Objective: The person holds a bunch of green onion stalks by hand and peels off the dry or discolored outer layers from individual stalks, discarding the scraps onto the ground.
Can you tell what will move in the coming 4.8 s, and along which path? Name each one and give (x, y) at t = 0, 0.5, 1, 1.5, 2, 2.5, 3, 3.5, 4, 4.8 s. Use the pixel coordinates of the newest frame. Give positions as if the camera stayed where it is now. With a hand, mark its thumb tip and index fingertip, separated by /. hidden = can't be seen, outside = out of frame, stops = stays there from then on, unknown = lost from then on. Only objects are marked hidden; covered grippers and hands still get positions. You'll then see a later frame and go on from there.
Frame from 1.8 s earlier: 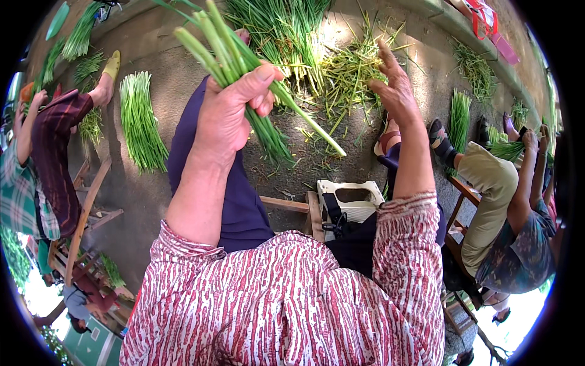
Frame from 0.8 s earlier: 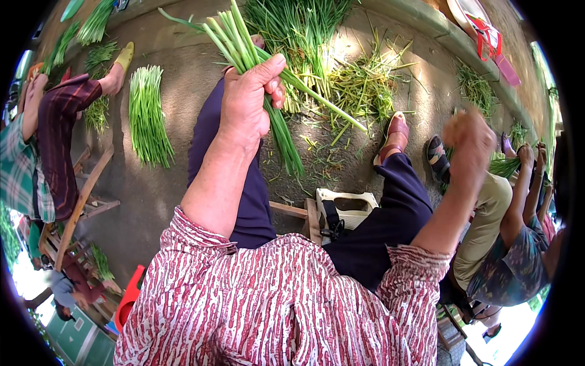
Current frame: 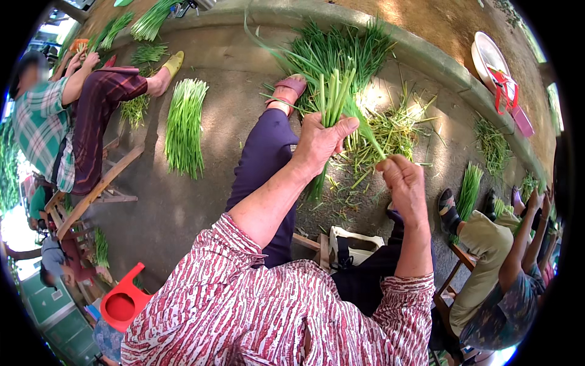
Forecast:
bunch of green onion stalks: (327, 133) (349, 153) (295, 110) (279, 115) (286, 117) (289, 122) (290, 129) (284, 128) (278, 126) (276, 134)
left hand: (357, 121)/(349, 126) (359, 154)/(373, 129) (306, 82)/(311, 91) (226, 68)/(240, 64) (209, 65)/(221, 63) (207, 67)/(219, 65) (208, 70)/(220, 69) (199, 69)/(208, 72) (188, 74)/(188, 77) (192, 73)/(192, 81)
right hand: (384, 160)/(378, 170) (388, 160)/(377, 166) (477, 155)/(466, 163) (479, 167)/(469, 170) (473, 172)/(474, 159) (460, 162)/(462, 153) (429, 140)/(428, 119) (437, 138)/(432, 136) (455, 149)/(452, 147) (426, 148)/(426, 134)

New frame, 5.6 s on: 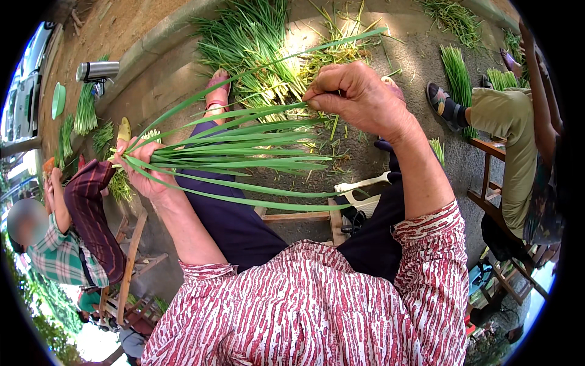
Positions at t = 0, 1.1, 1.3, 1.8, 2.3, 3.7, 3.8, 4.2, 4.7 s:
bunch of green onion stalks: (210, 151) (205, 134) (207, 133) (208, 124) (200, 117) (202, 112) (201, 118) (195, 136) (173, 193)
left hand: (114, 154)/(121, 155) (115, 154)/(118, 158) (115, 155)/(118, 158) (115, 152)/(117, 155) (114, 149)/(116, 153) (109, 151)/(117, 156) (111, 152)/(120, 158) (118, 175)/(121, 173) (114, 230)/(119, 229)
right hand: (314, 105)/(309, 97) (378, 57)/(379, 59) (380, 53)/(373, 41) (368, 62)/(355, 50) (331, 108)/(324, 127) (337, 121)/(325, 114) (344, 113)/(339, 103) (366, 85)/(364, 79) (328, 118)/(337, 121)

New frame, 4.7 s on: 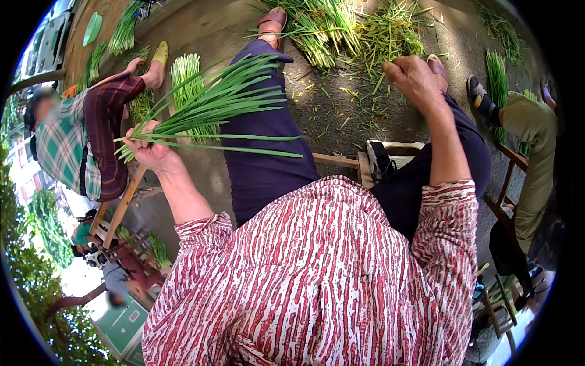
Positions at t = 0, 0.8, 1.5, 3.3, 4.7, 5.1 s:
bunch of green onion stalks: (199, 112) (209, 99) (208, 99) (213, 106) stops
left hand: (123, 140)/(130, 140) (133, 130)/(140, 127) (140, 127)/(146, 125) stops
right hand: (383, 67)/(389, 75) (350, 114)/(337, 101) (336, 115)/(337, 124) (388, 91)/(392, 77) (386, 67)/(382, 74) (365, 78)/(369, 75)

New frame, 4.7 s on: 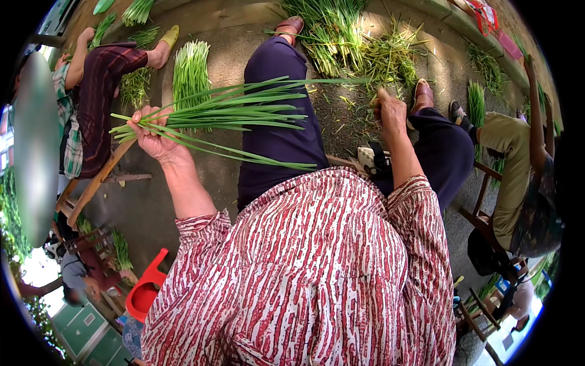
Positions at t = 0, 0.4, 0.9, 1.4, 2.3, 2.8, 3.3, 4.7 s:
bunch of green onion stalks: (208, 115) (208, 113) (211, 114) (209, 114) (295, 85) (296, 86) (249, 70) (255, 35)
left hand: (126, 122)/(135, 122) (126, 121)/(134, 121) (130, 117)/(138, 118) (128, 119)/(136, 119) (294, 52)/(316, 52) (313, 60)/(315, 67) (187, 37)/(205, 40) outside
right hand: (377, 92)/(373, 99) (359, 101)/(362, 99) (313, 97)/(311, 88) (346, 81)/(342, 89) (338, 91)/(339, 79) (325, 102)/(323, 94) (369, 116)/(364, 115) (358, 117)/(356, 118)

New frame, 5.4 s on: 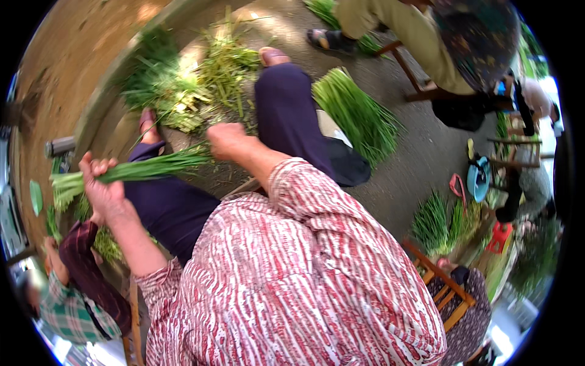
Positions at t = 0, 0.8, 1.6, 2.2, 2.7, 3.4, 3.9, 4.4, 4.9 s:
bunch of green onion stalks: (130, 171) (112, 167) (99, 167) (104, 167) (92, 172) (105, 169) (89, 171) (113, 167) (144, 176)
single green onion stalk: hidden hidden hidden hidden hidden hidden (208, 77) (177, 69) (125, 128)
left hand: (82, 162)/(88, 153) (97, 147)/(103, 143) (91, 149)/(98, 142) (95, 147)/(101, 145) (89, 156)/(98, 150) (97, 150)/(103, 145) (89, 156)/(100, 152) (106, 145)/(113, 143) (126, 148)/(135, 144)
right hand: (222, 148)/(220, 146) (220, 109)/(215, 103) (194, 64)/(196, 67) (233, 133)/(226, 131) (232, 92)/(230, 93) (225, 87)/(227, 83) (230, 98)/(227, 93) (201, 85)/(200, 83) (181, 127)/(177, 126)

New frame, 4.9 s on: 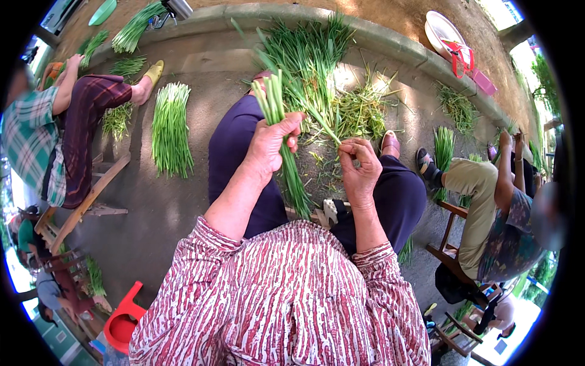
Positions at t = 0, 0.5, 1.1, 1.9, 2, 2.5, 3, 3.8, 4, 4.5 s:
bunch of green onion stalks: (285, 146) (285, 156) (289, 158) (281, 157) (282, 157) (267, 155) (256, 154) (235, 145) (232, 145) (256, 154)
single green onion stalk: (302, 99) (297, 123) (296, 132) (286, 111) (297, 117) (270, 124) (257, 130) (222, 116) (241, 125) (268, 135)
left hand: (298, 117)/(300, 119) (302, 138)/(301, 131) (311, 140)/(306, 135) (306, 151)/(302, 145) (308, 150)/(303, 145) (284, 139)/(280, 140) (269, 132)/(266, 134) (232, 112)/(234, 114) (234, 113)/(235, 117) (260, 122)/(257, 119)
right hand: (342, 149)/(344, 148) (330, 175)/(334, 171) (326, 179)/(331, 176) (313, 178)/(318, 176) (312, 179)/(315, 175) (310, 178)/(310, 175) (313, 178)/(313, 175) (324, 170)/(332, 172) (334, 161)/(333, 145) (305, 175)/(309, 147)

